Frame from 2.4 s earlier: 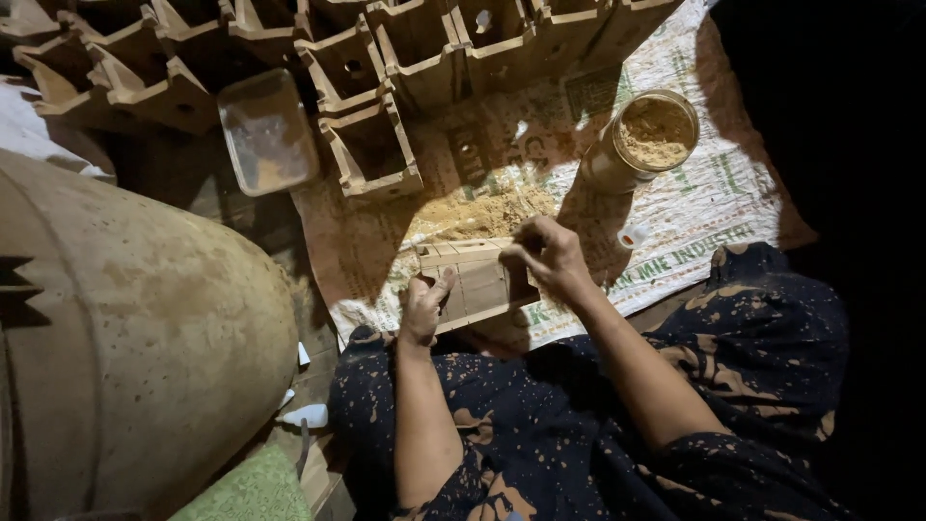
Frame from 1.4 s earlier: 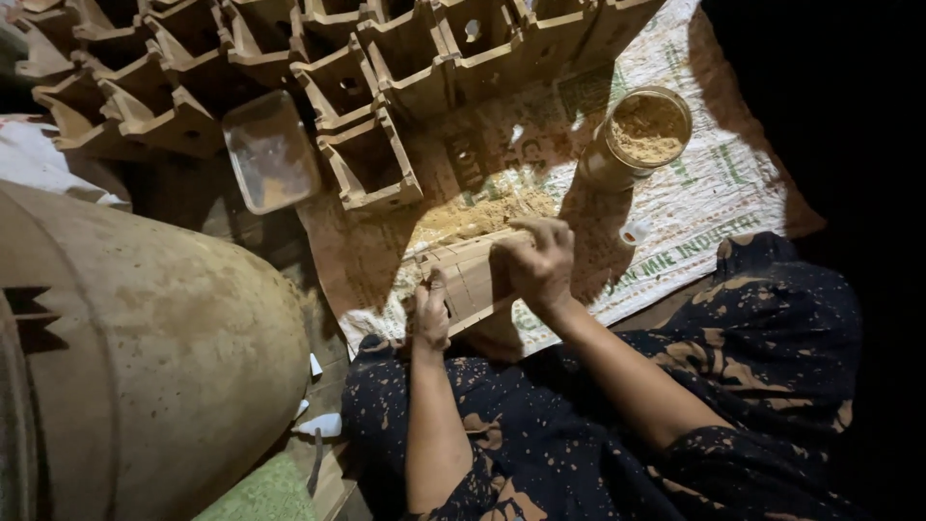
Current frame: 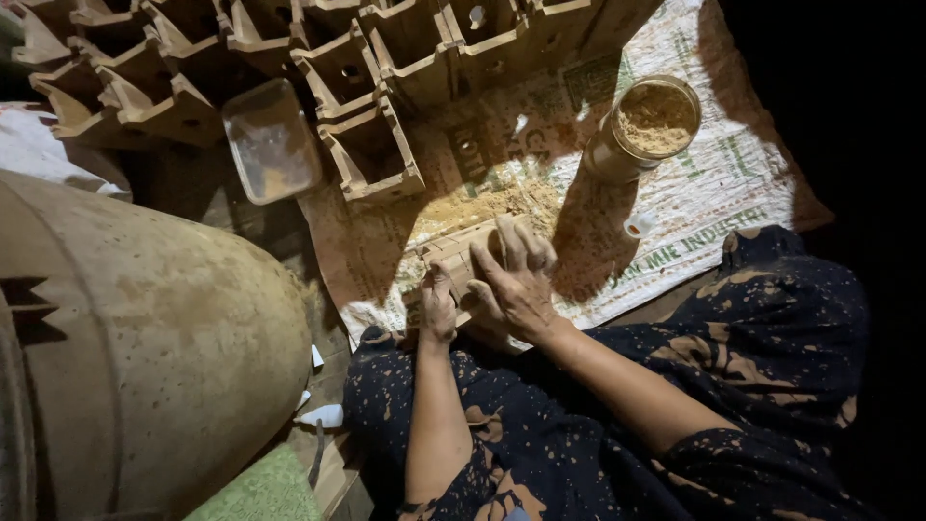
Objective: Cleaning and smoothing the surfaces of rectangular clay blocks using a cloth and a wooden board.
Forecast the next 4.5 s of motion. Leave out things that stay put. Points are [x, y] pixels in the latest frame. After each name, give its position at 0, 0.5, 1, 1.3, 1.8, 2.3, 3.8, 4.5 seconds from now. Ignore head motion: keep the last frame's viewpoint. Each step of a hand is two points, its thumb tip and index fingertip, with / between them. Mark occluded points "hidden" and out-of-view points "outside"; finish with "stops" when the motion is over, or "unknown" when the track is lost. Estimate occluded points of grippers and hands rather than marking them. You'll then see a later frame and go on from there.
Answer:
tapered hollow wooden block: [473, 271] [456, 256] [463, 258] [475, 265] stops
left hand: [434, 262]/[459, 278] [409, 255]/[424, 244] [416, 255]/[428, 251] [425, 268]/[439, 252] [417, 258]/[460, 261] [429, 255]/[456, 279] [427, 271]/[467, 279] [425, 260]/[459, 280]
right hand: [466, 280]/[472, 246] [540, 244]/[537, 227] [543, 237]/[549, 232] [484, 236]/[490, 241] [456, 283]/[454, 257] [455, 286]/[460, 251] [488, 241]/[495, 248] [459, 291]/[452, 264]

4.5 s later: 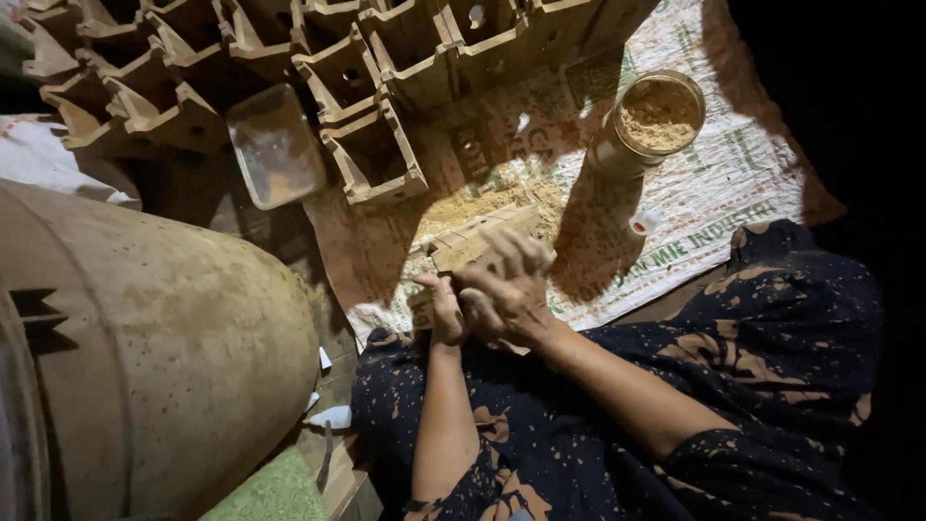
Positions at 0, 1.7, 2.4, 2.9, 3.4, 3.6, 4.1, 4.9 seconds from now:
left hand: [430, 258]/[463, 278] [437, 273]/[416, 267] [433, 273]/[452, 268] [412, 255]/[476, 244] [414, 250]/[467, 266] [418, 269]/[455, 285] [415, 279]/[456, 260] [419, 282]/[440, 270]
right hand: [461, 288]/[454, 262] [531, 226]/[535, 227] [458, 278]/[454, 259] [454, 286]/[452, 254] [459, 288]/[452, 262] [476, 278]/[469, 249] [478, 283]/[472, 255] [517, 249]/[532, 201]

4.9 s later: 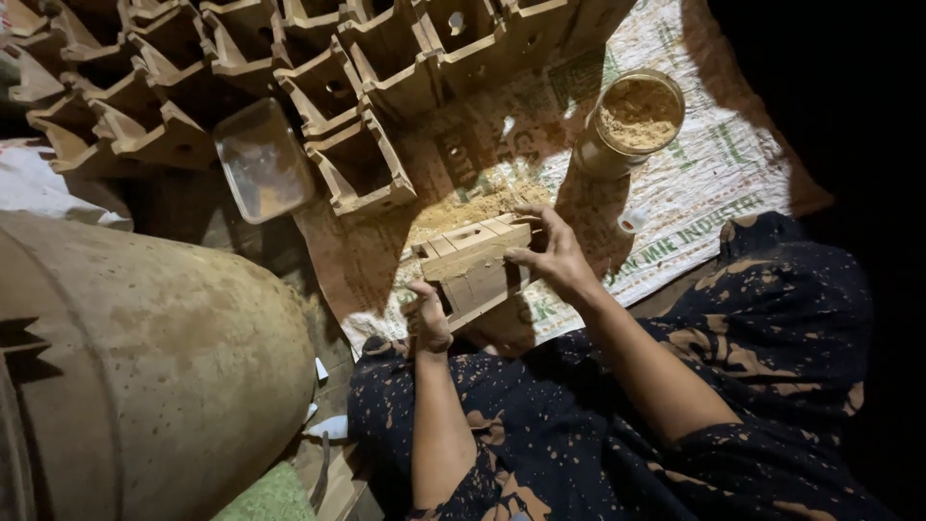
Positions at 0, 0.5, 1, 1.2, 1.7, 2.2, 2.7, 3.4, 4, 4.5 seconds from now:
left hand: [413, 291]/[433, 279] [438, 289]/[425, 270] [427, 298]/[410, 275] [436, 278]/[413, 269] [437, 288]/[423, 269] [436, 291]/[410, 275] [408, 285]/[430, 254] [423, 276]/[435, 276] [434, 276]/[437, 272] [397, 291]/[444, 256]
right hand: [504, 254]/[516, 206] [503, 251]/[515, 210] [514, 251]/[518, 205] [520, 248]/[520, 205] [508, 254]/[516, 208] [485, 268]/[482, 243] [470, 281]/[464, 251] [453, 293]/[445, 261] [448, 300]/[437, 271] [470, 289]/[459, 259]

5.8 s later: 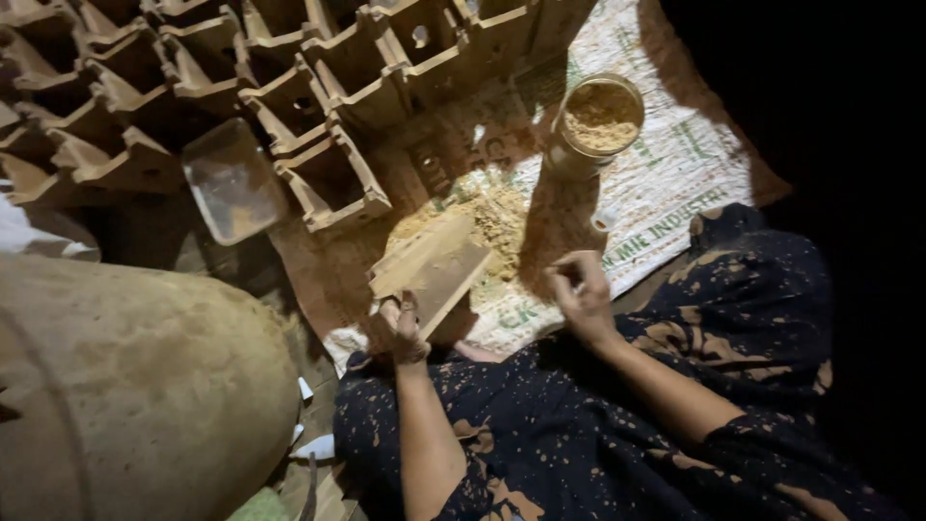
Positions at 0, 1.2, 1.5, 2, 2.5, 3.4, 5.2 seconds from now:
tapered hollow wooden block: [430, 271] [478, 277] [483, 270] [488, 268] [485, 273] stops
small white glue bottle: [600, 223] [469, 307] [436, 322] [422, 324] [422, 331] [422, 336] [433, 323]
left hand: [410, 267]/[416, 291] [429, 310]/[455, 291] [434, 313]/[450, 293] [437, 321]/[435, 319] [450, 316]/[432, 302] [420, 313]/[451, 317] [421, 330]/[476, 297]
right hand: [545, 268]/[553, 260] [490, 303]/[488, 282] [471, 313]/[467, 297] [460, 311]/[457, 302] [461, 316]/[454, 311] [458, 318]/[452, 315] [468, 313]/[463, 306]

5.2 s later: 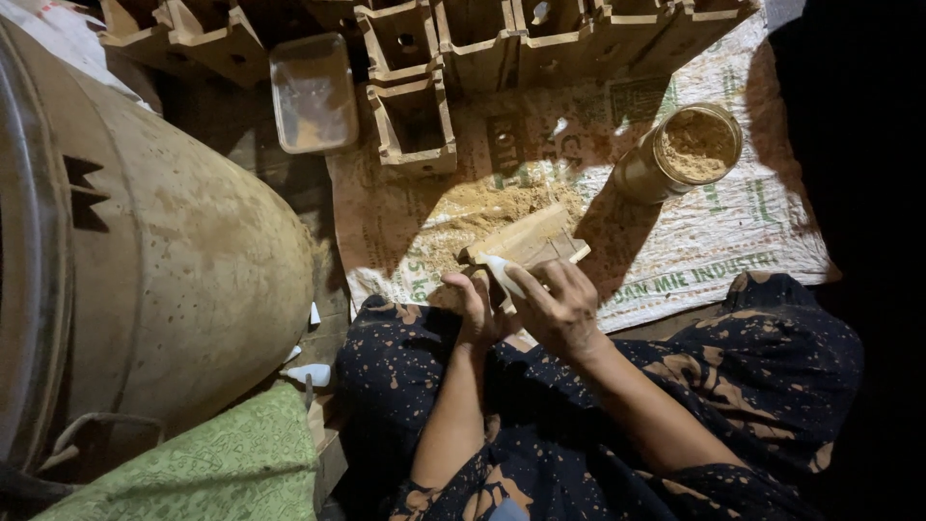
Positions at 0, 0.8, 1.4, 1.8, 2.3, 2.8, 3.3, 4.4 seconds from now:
tapered hollow wooden block: [524, 252] [525, 254] [522, 254] [519, 255] [520, 255] [515, 259] stops
small white glue bottle: [505, 274] [504, 275] [508, 270] [517, 266] [528, 259] [534, 257] [544, 254] [568, 247]
left hand: [448, 283]/[512, 271] [443, 283]/[513, 279] [441, 285]/[512, 263] [485, 277]/[457, 266] [440, 278]/[473, 290] [453, 283]/[460, 277] [464, 284]/[451, 273] [428, 284]/[468, 296]
right hand: [513, 281]/[513, 273] [516, 280]/[504, 278] [520, 275]/[515, 273] [523, 273]/[521, 266] [533, 267]/[531, 260] [542, 262]/[539, 259] [551, 258]/[547, 257] [577, 254]/[576, 245]

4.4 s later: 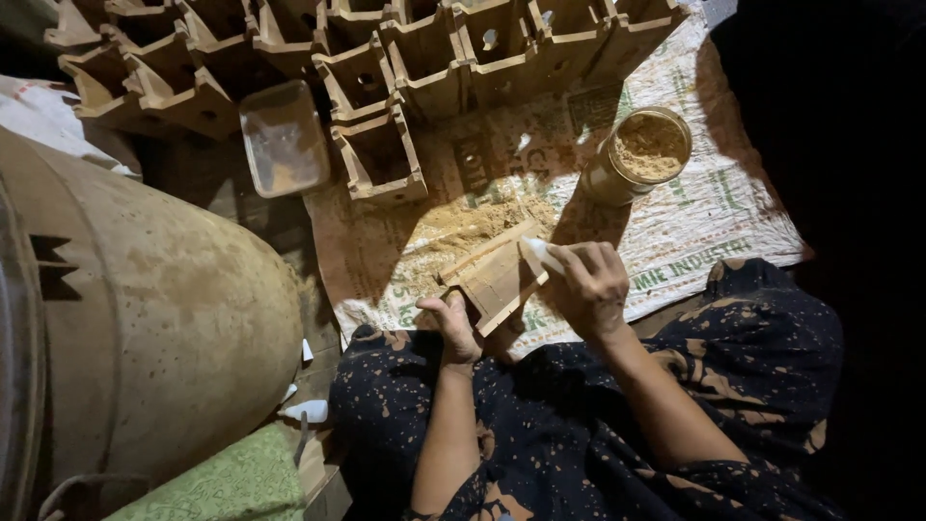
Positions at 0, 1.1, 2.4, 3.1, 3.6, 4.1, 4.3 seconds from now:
tapered hollow wooden block: [493, 276] [496, 279] [475, 264] [458, 249] [456, 238] stops
small white glue bottle: [543, 253] [551, 252] [657, 218] [663, 231] stops
left hand: [417, 307]/[458, 313] [417, 311]/[467, 306] [432, 286]/[401, 288] [481, 294]/[471, 295] [475, 300]/[466, 294] [475, 298]/[469, 284] [470, 291]/[463, 275]
right hand: [554, 259]/[551, 250] [557, 256]/[556, 252] [640, 223]/[650, 210] [660, 246]/[662, 218] [672, 254]/[681, 220] [687, 251]/[698, 217] [686, 248]/[698, 216]

